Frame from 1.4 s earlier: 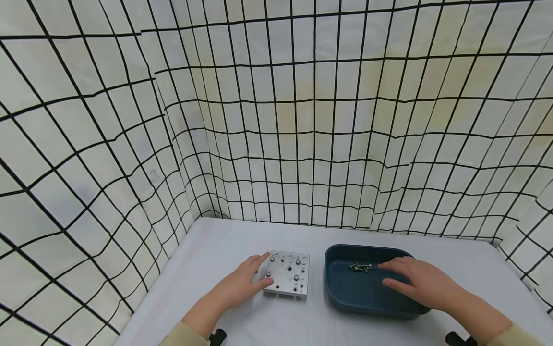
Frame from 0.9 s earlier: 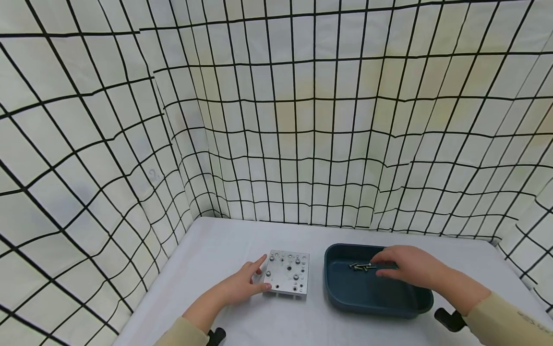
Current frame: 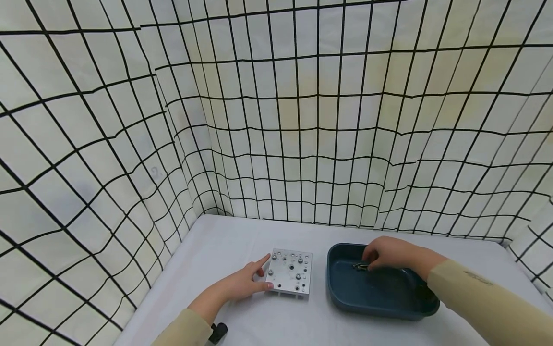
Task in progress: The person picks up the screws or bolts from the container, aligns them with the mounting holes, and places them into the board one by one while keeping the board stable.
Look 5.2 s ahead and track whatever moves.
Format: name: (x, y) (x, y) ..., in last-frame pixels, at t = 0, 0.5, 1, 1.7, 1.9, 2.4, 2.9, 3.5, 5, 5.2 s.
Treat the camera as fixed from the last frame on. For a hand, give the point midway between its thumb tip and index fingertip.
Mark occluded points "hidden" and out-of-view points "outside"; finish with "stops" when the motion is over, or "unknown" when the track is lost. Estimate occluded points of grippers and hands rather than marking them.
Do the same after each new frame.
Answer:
small silver screw: hidden hidden hidden hidden hidden (362, 264) (361, 261) (353, 258) (293, 259) (292, 262)
right hand: (354, 267) (349, 270) (348, 271) (346, 272) (347, 271) (350, 265) (350, 260) (340, 256) (283, 257) (282, 259)

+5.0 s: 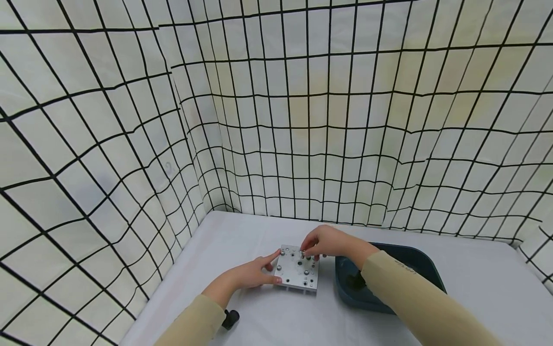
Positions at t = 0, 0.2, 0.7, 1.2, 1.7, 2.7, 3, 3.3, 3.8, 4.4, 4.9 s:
right hand: (292, 253) (290, 255) (290, 257) (288, 261) (288, 263) (291, 255) (301, 250) (317, 248) (353, 254) (363, 262) (360, 265)

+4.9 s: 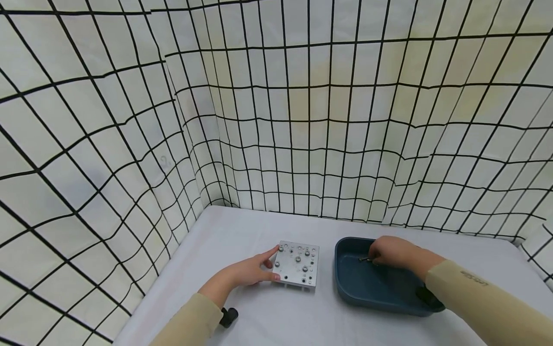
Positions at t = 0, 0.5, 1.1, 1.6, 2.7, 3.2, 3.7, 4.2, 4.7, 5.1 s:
small silver screw: hidden hidden hidden (368, 252) (360, 247) (345, 246) (321, 251) (296, 263) (285, 275) (285, 276)
right hand: (359, 262) (358, 263) (356, 261) (356, 252) (347, 246) (332, 243) (310, 250) (286, 262) (276, 273) (275, 274)

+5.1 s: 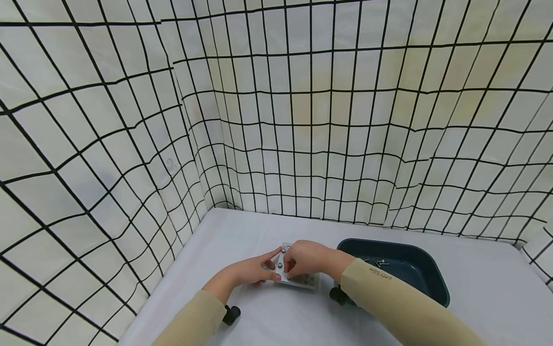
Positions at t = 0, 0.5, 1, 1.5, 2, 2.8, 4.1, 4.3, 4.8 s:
right hand: (277, 274) (277, 277) (276, 279) (278, 269) (302, 257) (357, 257) (367, 266) stops

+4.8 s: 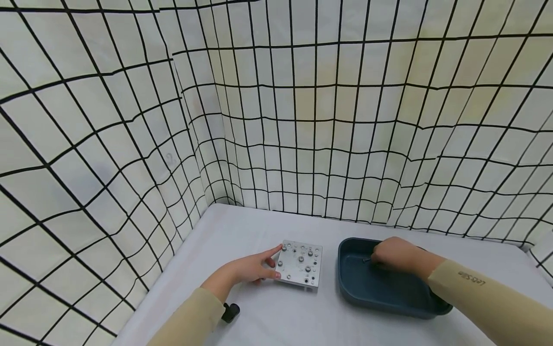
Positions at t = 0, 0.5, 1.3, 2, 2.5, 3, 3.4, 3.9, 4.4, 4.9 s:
small silver screw: hidden hidden (362, 248) (328, 262) (309, 270) (306, 279) stops
right hand: (365, 265) (361, 257) (350, 247) (318, 261) (300, 269) (295, 277) (295, 278) (295, 280) (295, 278) (301, 260)

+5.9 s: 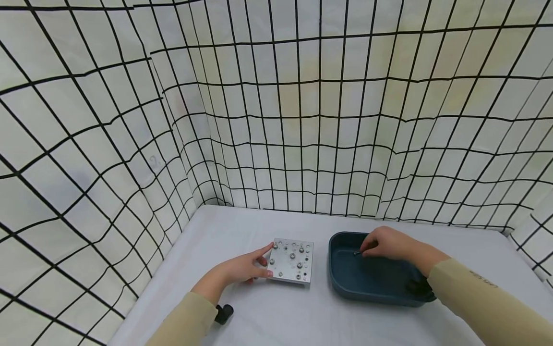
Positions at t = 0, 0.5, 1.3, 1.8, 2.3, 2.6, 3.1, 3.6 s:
small silver screw: hidden hidden hidden hidden hidden (367, 251) (363, 249) (352, 247)
right hand: (349, 253) (360, 255) (363, 258) (362, 261) (359, 257) (356, 252) (350, 247) (340, 244)

